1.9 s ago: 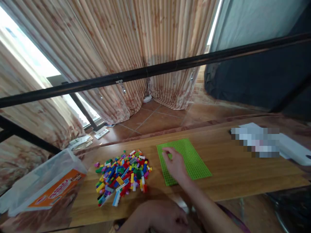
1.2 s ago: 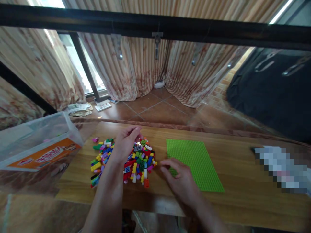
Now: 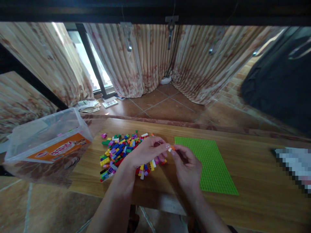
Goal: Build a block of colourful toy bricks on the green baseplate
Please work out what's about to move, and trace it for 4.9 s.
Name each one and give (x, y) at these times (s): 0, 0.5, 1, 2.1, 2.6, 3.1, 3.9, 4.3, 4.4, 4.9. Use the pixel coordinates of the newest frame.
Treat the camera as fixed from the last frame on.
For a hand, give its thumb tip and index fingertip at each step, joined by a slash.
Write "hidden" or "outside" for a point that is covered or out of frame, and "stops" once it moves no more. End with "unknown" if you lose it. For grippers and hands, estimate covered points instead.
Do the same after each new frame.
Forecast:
small orange brick: (173, 148) (173, 148) (172, 148) (163, 156) hidden hidden (164, 159) stops
small dark blue brick: hidden hidden hidden hidden (147, 163) (177, 141) (177, 141) (181, 137) (179, 137) (173, 144)
left hand: (172, 146)/(169, 151) (176, 149)/(172, 148) (172, 148)/(169, 146) (146, 128)/(148, 128) (139, 125)/(141, 126) (163, 155)/(166, 151) (159, 154)/(164, 148) (158, 146)/(162, 141) (159, 146)/(162, 141) (160, 143)/(159, 140)
right hand: (173, 151)/(172, 148) (173, 150)/(173, 148) (175, 149)/(175, 147) (162, 160)/(157, 156) (149, 167)/(147, 160) (161, 157)/(159, 151) (173, 150)/(169, 143) (176, 144)/(174, 138) (174, 145)/(172, 139) (165, 152)/(160, 146)

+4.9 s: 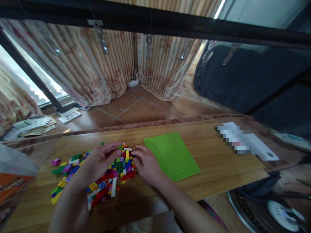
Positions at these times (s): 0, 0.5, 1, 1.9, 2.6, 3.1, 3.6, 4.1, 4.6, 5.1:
small dark blue brick: (139, 149) (135, 157) (138, 155) stops
left hand: (125, 152)/(125, 149) (109, 142)/(109, 137) outside/(5, 146) outside (12, 159)/(18, 157) (88, 178)/(93, 170) (91, 173)/(97, 169) (98, 167)/(100, 169) (123, 165)/(121, 162) (123, 163)/(124, 160)
right hand: (136, 158)/(130, 154) (137, 159)/(132, 157) (101, 211)/(91, 208) (98, 205)/(92, 210) (108, 193)/(99, 195) (122, 171)/(115, 170) (137, 160)/(132, 159) (130, 164)/(127, 160) (125, 163)/(124, 160) (127, 163)/(124, 162)

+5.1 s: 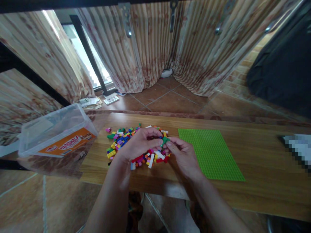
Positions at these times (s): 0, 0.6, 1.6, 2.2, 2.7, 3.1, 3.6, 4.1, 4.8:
green baseplate: (208, 153) (208, 153) (208, 153) (208, 153) (208, 153) (208, 153) (208, 153) (207, 166) (204, 169)
dark green brick: (165, 140) (161, 141) (177, 139) (179, 138) (179, 138) (179, 138) (195, 135) (198, 147) (204, 143)
small light blue brick: hidden hidden hidden hidden hidden hidden (159, 138) (178, 142) (188, 147)
left hand: (164, 141)/(163, 140) (160, 140)/(161, 139) (151, 143)/(154, 142) (150, 141)/(155, 138) (155, 145)/(158, 143) (157, 149)/(161, 149) (158, 141)/(158, 142) (179, 145)/(178, 144) (186, 150)/(189, 148)
right hand: (166, 143)/(163, 142) (165, 144)/(161, 141) (172, 139)/(172, 135) (173, 140)/(176, 136) (174, 141)/(175, 136) (174, 140)/(175, 137) (192, 137)/(193, 136) (196, 148)/(196, 147) (203, 144)/(200, 142)

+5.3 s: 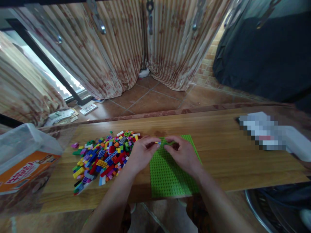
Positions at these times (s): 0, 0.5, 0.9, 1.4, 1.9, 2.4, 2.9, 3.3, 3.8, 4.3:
dark green brick: (166, 140) hidden hidden hidden hidden (167, 147) (167, 147) (167, 147) (167, 147) (169, 147)
small light blue brick: (159, 142) (159, 142) (156, 145) (157, 145) (157, 144) (167, 138) (177, 137) (174, 141) (168, 146) (163, 150)
left hand: (160, 146)/(163, 143) (160, 141)/(158, 141) (154, 144)/(154, 145) (122, 146)/(123, 148) (123, 139)/(124, 138) (125, 137)/(128, 135) (159, 151)/(164, 147) (157, 153)/(162, 145) (160, 150)/(165, 148) (158, 146)/(162, 148)
right hand: (166, 146)/(164, 140) (159, 146)/(157, 139) (157, 148)/(154, 144) (157, 148)/(155, 144) (158, 148)/(156, 144) (165, 141)/(165, 139) (176, 139)/(174, 136) (174, 143)/(171, 143) (170, 151)/(167, 151) (169, 151)/(166, 146)

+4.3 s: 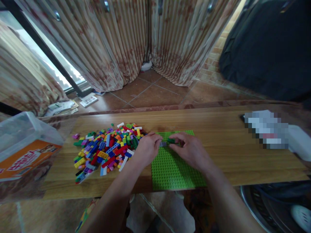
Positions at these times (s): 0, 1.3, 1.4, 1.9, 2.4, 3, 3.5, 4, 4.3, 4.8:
small light blue brick: (164, 144) (162, 148) (163, 148) (162, 148) (162, 147) (164, 146) (176, 143) stops
small light blue brick: (161, 144) hidden hidden hidden hidden hidden (165, 144) (165, 146) (164, 145) (167, 142)
left hand: (159, 140)/(163, 142) (155, 140)/(161, 141) (156, 141)/(161, 141) (161, 144)/(160, 140) (162, 143)/(160, 139) (161, 143)/(162, 142) (163, 146)/(166, 145) (164, 146)/(167, 147) (163, 145)/(167, 146) (164, 143)/(167, 145)
right hand: (170, 145)/(167, 140) (167, 148)/(163, 147) (167, 148)/(163, 147) (167, 148)/(163, 146) (165, 147)/(163, 145) (165, 148)/(163, 143) (175, 135)/(173, 133) (170, 137)/(167, 136) (169, 137)/(167, 136) (178, 133)/(173, 132)

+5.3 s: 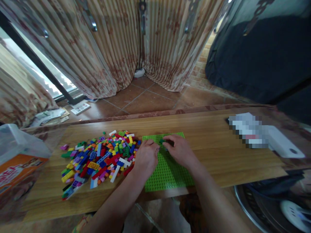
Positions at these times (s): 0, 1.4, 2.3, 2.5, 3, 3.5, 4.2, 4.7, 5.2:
dark green brick: (162, 142) (170, 141) hidden hidden hidden hidden hidden hidden hidden
small light blue brick: (165, 148) hidden (172, 148) (167, 148) (163, 148) stops
right hand: (165, 143)/(162, 141) (171, 144)/(168, 140) (172, 150)/(169, 148) (168, 150)/(164, 149) (164, 148)/(164, 148) (165, 147)/(162, 146) (164, 149)/(160, 149) (164, 150)/(160, 149) (170, 144)/(167, 141)

